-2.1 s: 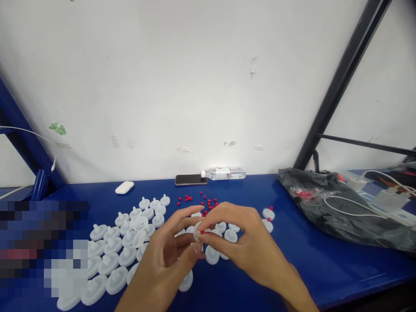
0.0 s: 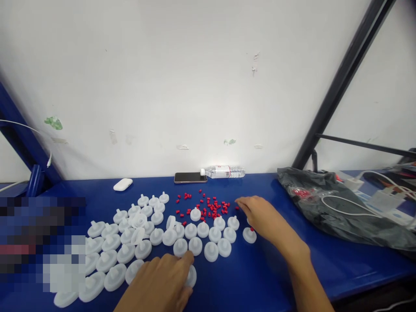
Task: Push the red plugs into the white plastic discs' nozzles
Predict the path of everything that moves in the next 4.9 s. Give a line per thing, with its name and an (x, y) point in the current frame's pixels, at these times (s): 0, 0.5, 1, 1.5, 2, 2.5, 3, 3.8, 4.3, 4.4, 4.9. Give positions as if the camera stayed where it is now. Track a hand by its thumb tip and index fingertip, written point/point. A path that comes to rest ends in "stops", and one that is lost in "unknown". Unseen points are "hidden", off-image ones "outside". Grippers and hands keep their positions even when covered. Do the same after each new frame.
white plastic disc: (190, 276) (202, 266) (200, 249) (198, 244) (200, 235) (209, 235) (249, 209) hidden hidden hidden hidden
small red plug: hidden hidden (226, 201) (206, 232) hidden hidden hidden hidden hidden hidden hidden
left hand: (178, 279)/(185, 287) (190, 273)/(204, 265) (196, 253)/(205, 236) (195, 248)/(205, 230) (193, 240)/(196, 214) (196, 240)/(196, 216) (204, 245)/(213, 228) (203, 264)/(209, 257) (202, 262)/(207, 254) stops
right hand: (243, 203)/(235, 206) (244, 215)/(238, 216) (228, 200)/(221, 191) (205, 235)/(201, 237) (200, 226)/(192, 206) (192, 246)/(194, 220) (235, 195)/(237, 203) (232, 206)/(231, 215) (226, 209)/(226, 214) (225, 211)/(224, 214) (231, 208)/(227, 215)

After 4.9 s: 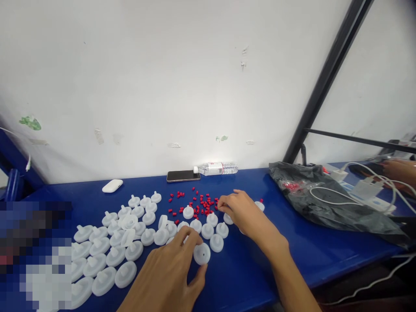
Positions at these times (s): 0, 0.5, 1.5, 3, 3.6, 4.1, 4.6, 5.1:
white plastic disc: (202, 254) (191, 236) (199, 217) (228, 209) stops
white plastic disc: hidden (187, 246) (187, 246) (199, 257) (198, 251) (197, 250) (186, 236) (183, 233)
small red plug: (218, 207) (198, 229) (199, 226) hidden hidden hidden hidden hidden
left hand: (193, 259)/(202, 251) (185, 240)/(192, 230) (179, 233)/(188, 214) (188, 261)/(203, 253) (189, 254)/(203, 241) (188, 254)/(202, 246) (183, 240)/(188, 227) (182, 238)/(189, 223)
right hand: (223, 204)/(219, 212) (194, 235)/(192, 233) (188, 237)/(183, 216) (230, 198)/(227, 194) (223, 207)/(215, 205) (219, 214)/(216, 218) (204, 214)/(203, 218) (194, 220)/(192, 227)

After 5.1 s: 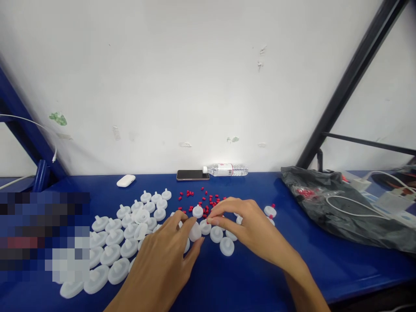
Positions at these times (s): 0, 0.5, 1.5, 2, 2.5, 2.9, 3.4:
white plastic disc: (194, 231) (198, 230) (201, 225) (202, 224) (289, 205) (295, 220) (295, 220)
left hand: (193, 236)/(199, 222) (195, 232)/(201, 221) (206, 225)/(211, 208) (212, 226)/(213, 206) (209, 241)/(217, 247) (215, 252)/(220, 265) (213, 248)/(219, 255)
right hand: (207, 219)/(205, 225) (208, 221)/(209, 230) (199, 239)/(196, 208) (198, 247)/(192, 219) (282, 192)/(280, 195) (287, 202)/(282, 205) (247, 214)/(242, 218)

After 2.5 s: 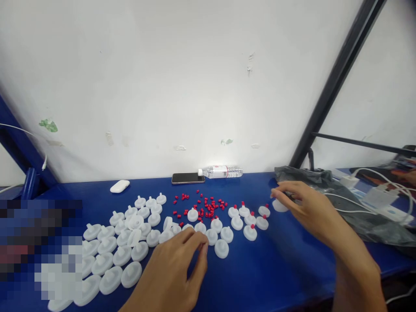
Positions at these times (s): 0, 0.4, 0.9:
white plastic disc: (280, 205) (286, 220) (286, 220)
left hand: (202, 244)/(211, 250) (209, 255)/(214, 268) (206, 251)/(213, 258)
right hand: (274, 192)/(272, 195) (279, 202)/(275, 205) (241, 215)/(236, 220)

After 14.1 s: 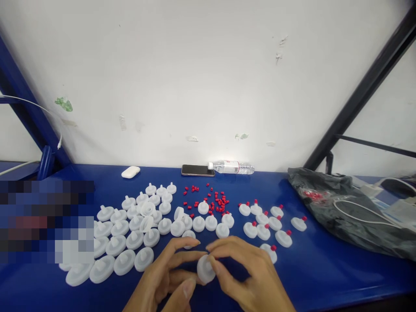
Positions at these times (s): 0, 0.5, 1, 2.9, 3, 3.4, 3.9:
white plastic disc: (206, 269) (240, 232) stops
white plastic disc: (188, 237) (188, 237) (189, 239) (215, 243) (231, 218) (245, 212) (246, 217)
white plastic disc: (186, 222) (186, 222) (186, 222) (186, 222) (186, 222) (188, 223) (200, 263)
right hand: (216, 261)/(208, 263) (253, 206)/(248, 203) (244, 203)/(238, 203) (212, 254)/(208, 239) (230, 222)/(228, 227) (243, 203)/(239, 209) (230, 200)/(228, 203)

